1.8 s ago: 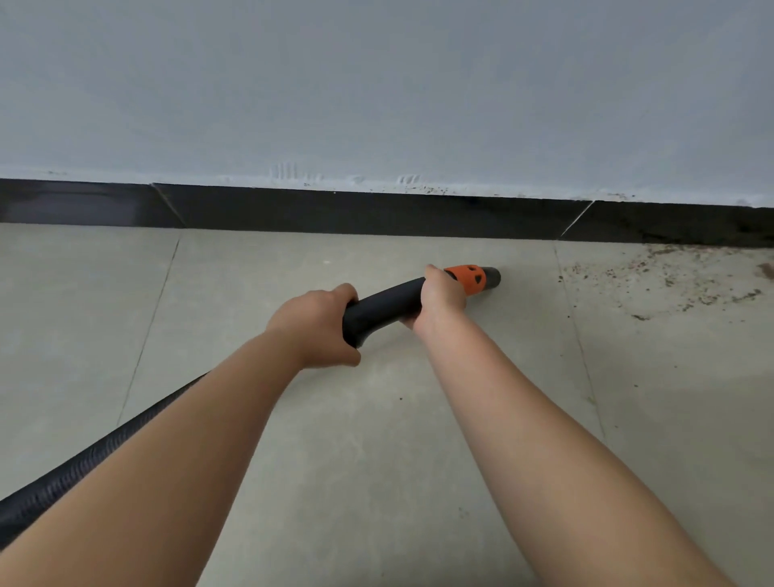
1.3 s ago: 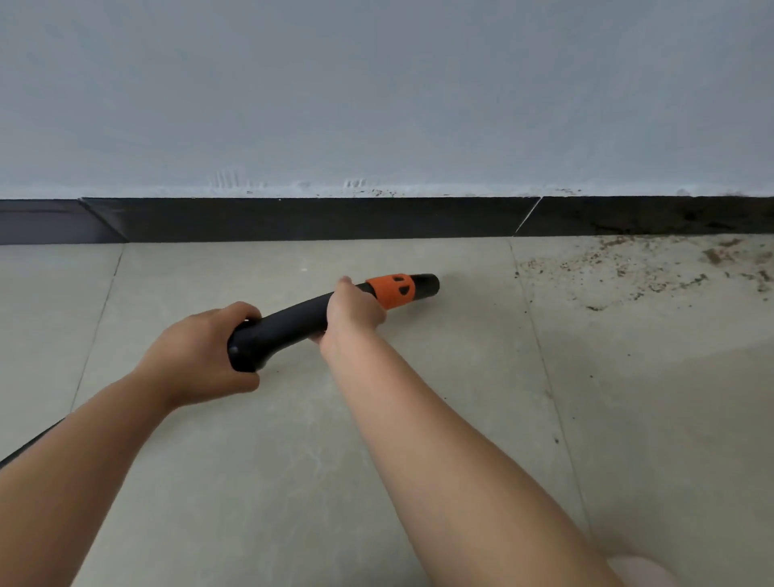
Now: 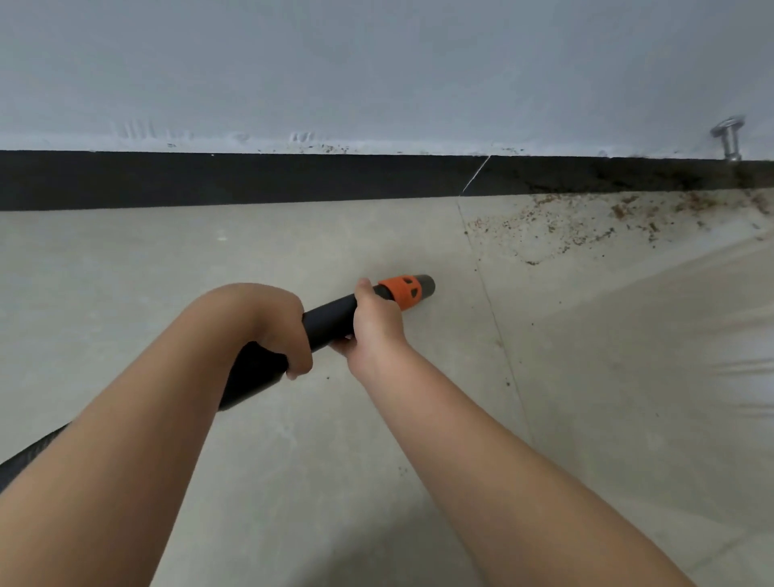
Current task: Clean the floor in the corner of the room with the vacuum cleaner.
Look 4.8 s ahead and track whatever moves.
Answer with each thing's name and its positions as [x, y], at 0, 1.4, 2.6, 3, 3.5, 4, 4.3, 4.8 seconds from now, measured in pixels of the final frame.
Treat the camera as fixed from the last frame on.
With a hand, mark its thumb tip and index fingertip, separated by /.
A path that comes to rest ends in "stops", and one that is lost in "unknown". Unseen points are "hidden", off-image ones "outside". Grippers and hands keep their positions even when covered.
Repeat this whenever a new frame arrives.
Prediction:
black vacuum hose wand with orange collar: [335, 321] [422, 307] [411, 260] [388, 264] [427, 267] [417, 260] [441, 254] [438, 270]
left hand: [292, 370]/[288, 351] [402, 382]/[385, 338] [388, 302]/[372, 278] [357, 316]/[335, 287] [397, 310]/[381, 279] [387, 305]/[369, 277] [416, 290]/[399, 257] [402, 306]/[394, 278]
right hand: [353, 279]/[354, 297] [452, 249]/[451, 274] [406, 244]/[447, 244] [386, 245]/[431, 253] [427, 247]/[467, 252] [418, 238]/[458, 246] [445, 228]/[481, 238] [441, 250]/[478, 269]

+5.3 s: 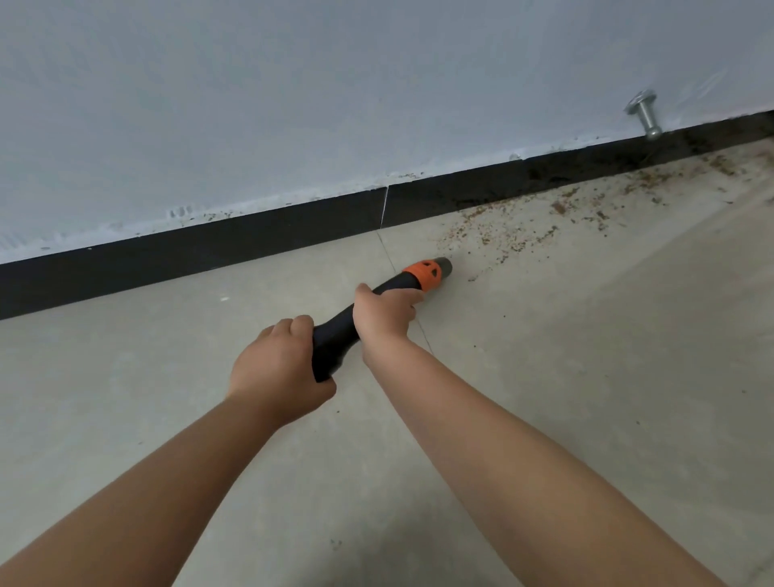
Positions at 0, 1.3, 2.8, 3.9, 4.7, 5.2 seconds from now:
black vacuum hose wand with orange collar: [356, 317] [327, 381] [325, 395] [378, 353] [416, 344] [316, 385]
left hand: [329, 360]/[313, 332] [240, 429]/[255, 394] [224, 438]/[241, 399] [310, 401]/[306, 356] [364, 390]/[359, 352] [212, 411]/[231, 371]
right hand: [361, 286]/[412, 292] [307, 356]/[343, 376] [312, 372]/[322, 388] [382, 326]/[383, 342] [427, 315]/[428, 331] [300, 363]/[310, 373]

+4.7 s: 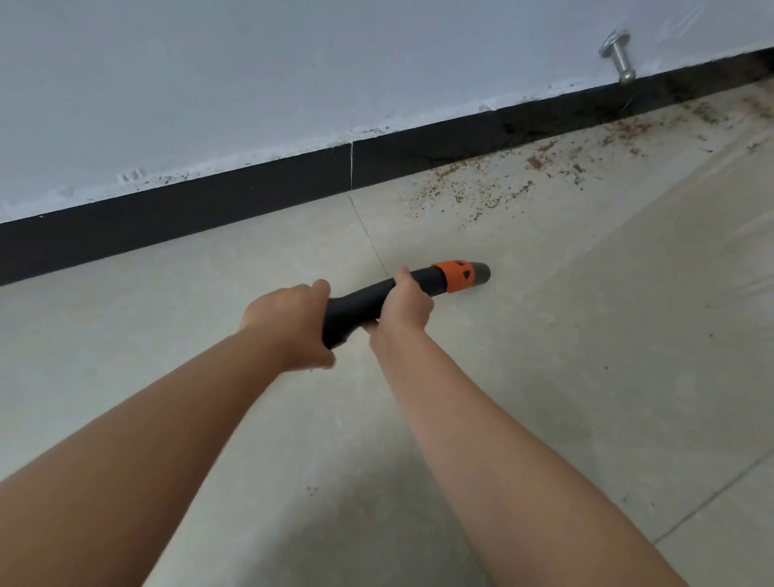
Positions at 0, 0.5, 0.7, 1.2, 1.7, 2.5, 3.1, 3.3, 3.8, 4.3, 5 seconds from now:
black vacuum hose wand with orange collar: [382, 298] [283, 342] [338, 328] [316, 280] [321, 250] [381, 237] [364, 227] [365, 226] [335, 256] [379, 271] [380, 256]
left hand: [331, 344]/[324, 306] [179, 369]/[197, 331] [251, 341]/[260, 306] [278, 335]/[250, 308] [299, 308]/[266, 282] [364, 291]/[339, 266] [346, 274]/[321, 251] [345, 275]/[322, 248] [316, 305]/[303, 279] [340, 323]/[340, 288] [364, 309]/[343, 281]
right hand: [393, 269]/[397, 287] [265, 319]/[278, 330] [330, 301]/[336, 310] [312, 242]/[326, 264] [320, 221]/[343, 238] [373, 204]/[390, 221] [361, 195]/[380, 214] [363, 199]/[382, 214] [334, 230]/[352, 246] [380, 245]/[398, 264] [388, 222]/[393, 242]

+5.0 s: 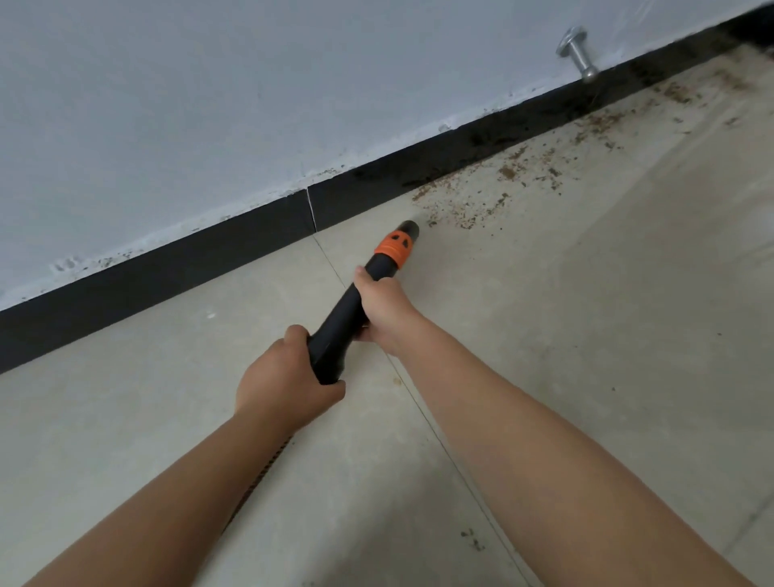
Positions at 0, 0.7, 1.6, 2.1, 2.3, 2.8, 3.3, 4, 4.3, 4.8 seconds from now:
black vacuum hose wand with orange collar: [351, 309] [388, 318] [353, 278] [313, 316] [251, 346] hidden hidden hidden hidden hidden
left hand: [339, 373]/[312, 345] [352, 389]/[343, 352] [337, 330]/[310, 311] [284, 384]/[261, 343] [150, 519]/[147, 430] unknown
right hand: [355, 269]/[366, 286] [398, 284]/[407, 301] [353, 239]/[372, 253] [297, 290]/[327, 294] [211, 315]/[287, 310] unknown

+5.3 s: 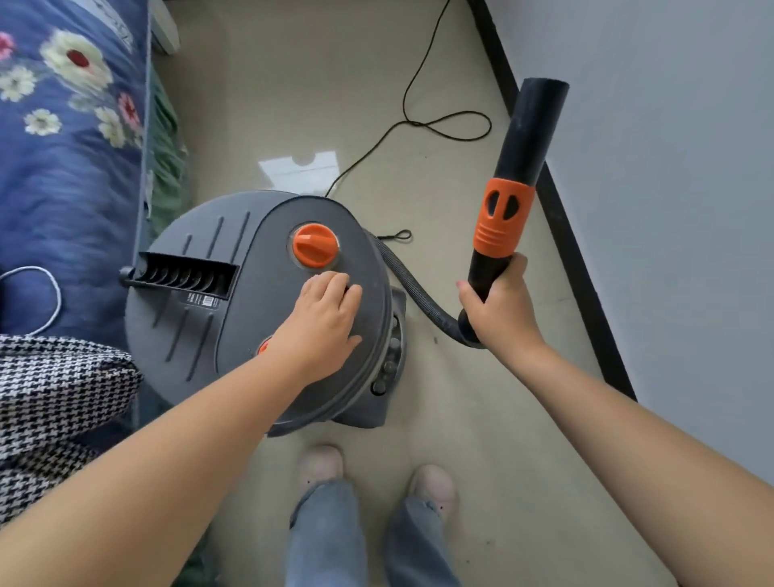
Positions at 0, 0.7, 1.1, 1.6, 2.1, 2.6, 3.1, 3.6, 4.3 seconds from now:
black vacuum hose wand with orange collar: [498, 232] [593, 535] outside outside outside outside outside outside outside
gray vacuum canister with orange knobs: [260, 309] [250, 550] outside outside outside outside outside outside outside
left hand: [353, 349]/[349, 294] outside outside outside outside outside outside outside outside
right hand: [460, 276]/[487, 257] [516, 563]/[561, 535] outside outside outside outside outside outside outside

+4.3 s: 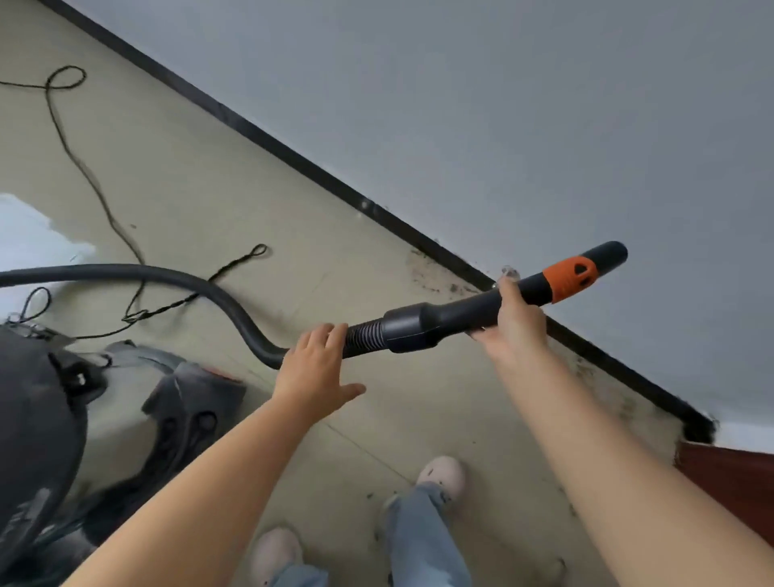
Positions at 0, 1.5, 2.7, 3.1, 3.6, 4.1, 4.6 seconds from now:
black vacuum hose wand with orange collar: [496, 303] [382, 261] [368, 258] [374, 260] [382, 263] [367, 260] [320, 254]
left hand: [369, 377]/[347, 316] [360, 275]/[354, 259] [352, 271]/[343, 260] [357, 272]/[349, 261] [364, 272]/[358, 260] [353, 276]/[344, 266] [312, 273]/[302, 269]
right hand: [494, 280]/[501, 293] [386, 250]/[385, 260] [370, 244]/[375, 252] [375, 246]/[381, 254] [384, 250]/[389, 258] [370, 250]/[377, 252] [321, 242]/[323, 243]

